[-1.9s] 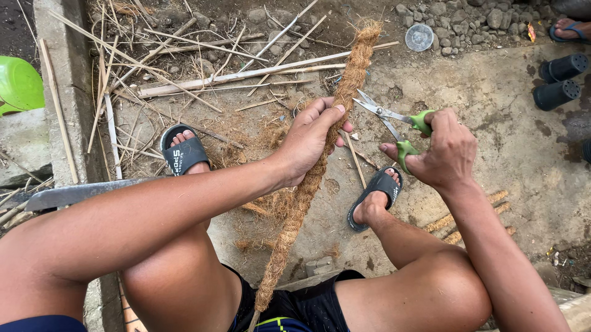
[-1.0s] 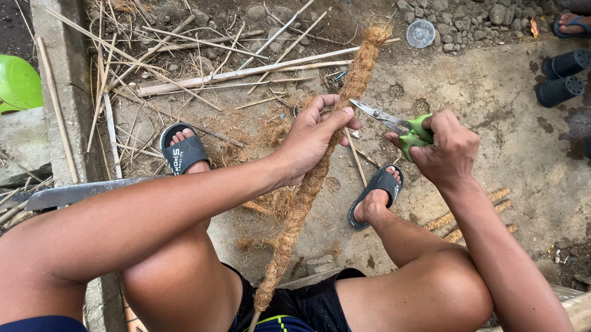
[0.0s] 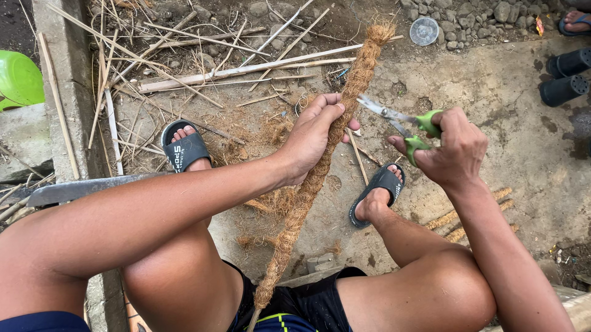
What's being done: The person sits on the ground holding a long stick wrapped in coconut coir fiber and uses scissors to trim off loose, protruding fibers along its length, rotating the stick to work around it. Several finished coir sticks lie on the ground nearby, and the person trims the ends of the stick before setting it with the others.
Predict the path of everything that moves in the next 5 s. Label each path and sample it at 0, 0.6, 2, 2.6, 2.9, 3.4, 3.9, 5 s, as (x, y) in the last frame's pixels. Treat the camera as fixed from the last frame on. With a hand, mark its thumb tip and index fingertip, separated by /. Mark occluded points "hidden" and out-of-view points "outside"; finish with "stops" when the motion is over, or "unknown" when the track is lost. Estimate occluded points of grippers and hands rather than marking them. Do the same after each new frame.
green-handled scissors: (401, 123) (402, 120) (410, 110) (399, 118) (402, 116) (402, 114) (401, 115) (407, 111)
left hand: (339, 106)/(347, 99) (343, 109)/(350, 101) (355, 117)/(346, 98) (349, 124)/(339, 106) (352, 123)/(341, 103) (354, 124)/(340, 101) (355, 117)/(340, 92) (362, 113)/(343, 86)
right hand: (390, 141)/(433, 131) (389, 134)/(435, 121) (389, 132)/(438, 117) (387, 134)/(429, 133) (384, 136)/(429, 124) (395, 130)/(437, 132) (388, 134)/(434, 116) (395, 131)/(442, 114)

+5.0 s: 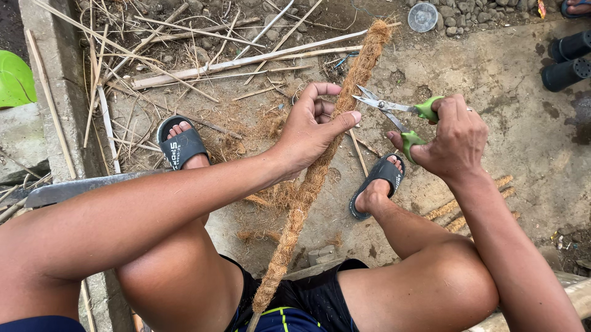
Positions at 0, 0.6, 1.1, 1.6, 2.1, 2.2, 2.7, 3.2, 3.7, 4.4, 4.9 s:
coir-wrapped stick: (315, 176) (314, 175) (311, 173) (312, 173) (307, 158) (310, 156) (311, 156) (329, 42) (343, 56) (324, 53) (330, 65)
green-handled scissors: (400, 113) (416, 97) (410, 92) (413, 84) (431, 57) (434, 51) (445, 50) outside outside outside outside
left hand: (357, 118)/(340, 91) (355, 115)/(339, 90) (347, 116)/(340, 94) (352, 119)/(343, 98) (364, 89)/(340, 59) (370, 91)/(342, 54) (368, 85)/(346, 56) outside outside outside outside
right hand: (389, 132)/(432, 116) (395, 123)/(444, 109) (387, 120)/(436, 100) (394, 110)/(439, 108) (407, 89)/(466, 71) (410, 86)/(474, 62) (432, 78)/(483, 82) outside outside outside outside

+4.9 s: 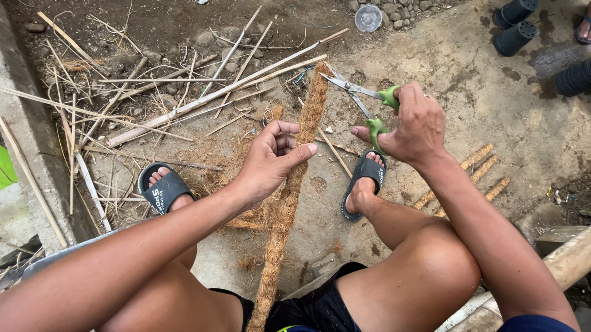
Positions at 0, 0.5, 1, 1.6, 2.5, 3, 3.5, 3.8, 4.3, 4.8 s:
green-handled scissors: (365, 99) (374, 98) (365, 104) (377, 99) (364, 104) (369, 105) (370, 105) (368, 105) (366, 103) (368, 99)
left hand: (313, 149)/(301, 131) (316, 152)/(297, 132) (324, 160)/(300, 135) (316, 149)/(298, 134) (306, 143)/(312, 141) (315, 152)/(313, 139) (313, 149)/(312, 139) (310, 147)/(306, 135) (315, 151)/(305, 139) (289, 132)/(300, 139)
right hand: (352, 131)/(393, 104) (359, 132)/(399, 113) (352, 136)/(391, 111) (361, 134)/(397, 119) (353, 144)/(383, 111) (355, 148)/(394, 115) (361, 135)/(398, 123) (356, 143)/(393, 118) (357, 136)/(400, 116) (353, 141)/(389, 117)

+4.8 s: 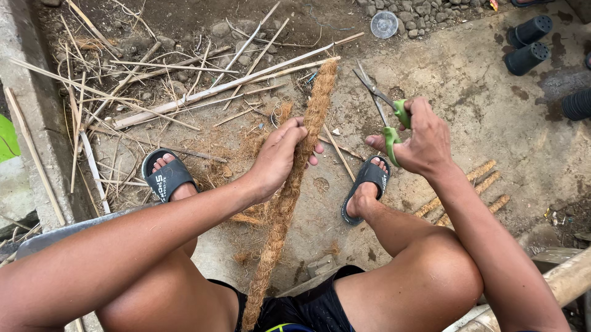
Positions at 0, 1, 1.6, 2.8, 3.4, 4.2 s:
coir-wrapped stick: (289, 195) (298, 197) (297, 196) (294, 192) (304, 197) (300, 201)
green-handled scissors: (383, 103) (383, 108) (374, 114) (376, 123) (386, 124) (398, 110)
left hand: (302, 128)/(313, 136) (323, 141)/(326, 143) (321, 132)/(330, 130) (308, 125)/(319, 112) (322, 136)/(328, 124) (320, 133)/(332, 126)
right hand: (364, 143)/(402, 123) (369, 133)/(405, 130) (366, 154)/(390, 129) (373, 160)/(380, 141) (378, 161)/(393, 135) (381, 147)/(418, 130)

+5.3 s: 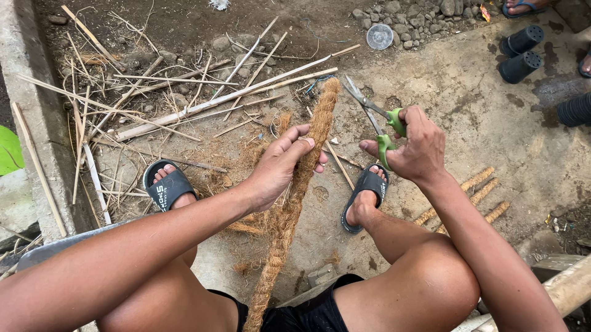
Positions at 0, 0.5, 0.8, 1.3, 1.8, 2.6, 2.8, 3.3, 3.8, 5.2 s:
green-handled scissors: (374, 114) (364, 128) (367, 127) (366, 131) (371, 130) (376, 123) (372, 127) (366, 130) (369, 121) (363, 129)
left hand: (309, 141)/(311, 127) (317, 150)/(307, 132) (319, 150)/(308, 131) (315, 145)/(314, 135) (306, 143)/(324, 146) (309, 138)/(313, 140) (302, 133)/(313, 142) (293, 127)/(323, 135) (308, 125)/(334, 137) (309, 130)/(323, 132)
right hand: (361, 147)/(398, 129) (358, 154)/(397, 129) (368, 142)/(401, 136) (360, 154)/(397, 141) (360, 157)/(398, 136) (364, 151)/(402, 136) (360, 153)/(396, 136) (352, 160)/(390, 127) (359, 141)/(397, 134) (357, 147)/(398, 131)

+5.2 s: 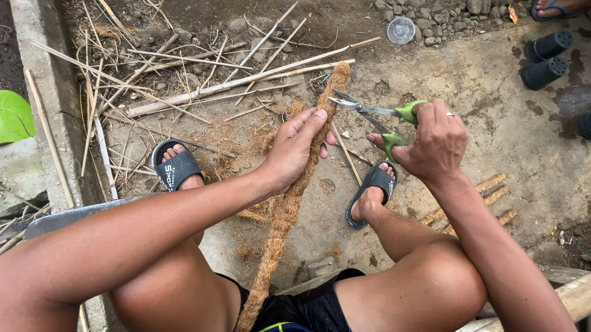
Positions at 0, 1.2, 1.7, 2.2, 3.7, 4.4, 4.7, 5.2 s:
coir-wrapped stick: (291, 196) (290, 199) (288, 200) (289, 203) (289, 198) (210, 43) (167, 6) (238, 55)
green-handled scissors: (378, 117) (375, 118) (375, 120) (376, 123) (374, 126) (382, 110) (392, 102) (494, 114)
left hand: (322, 114)/(336, 118) (320, 115)/(332, 121) (318, 116)/(330, 120) (324, 120)/(331, 119) (310, 109)/(330, 123) outside outside (107, 32)/(122, 43)
right hand: (371, 136)/(416, 121) (372, 134)/(412, 130) (367, 144)/(412, 125) (379, 135)/(415, 132) (365, 148)/(404, 132) (374, 135)/(405, 132) (383, 129)/(409, 129) (461, 107)/(494, 97)

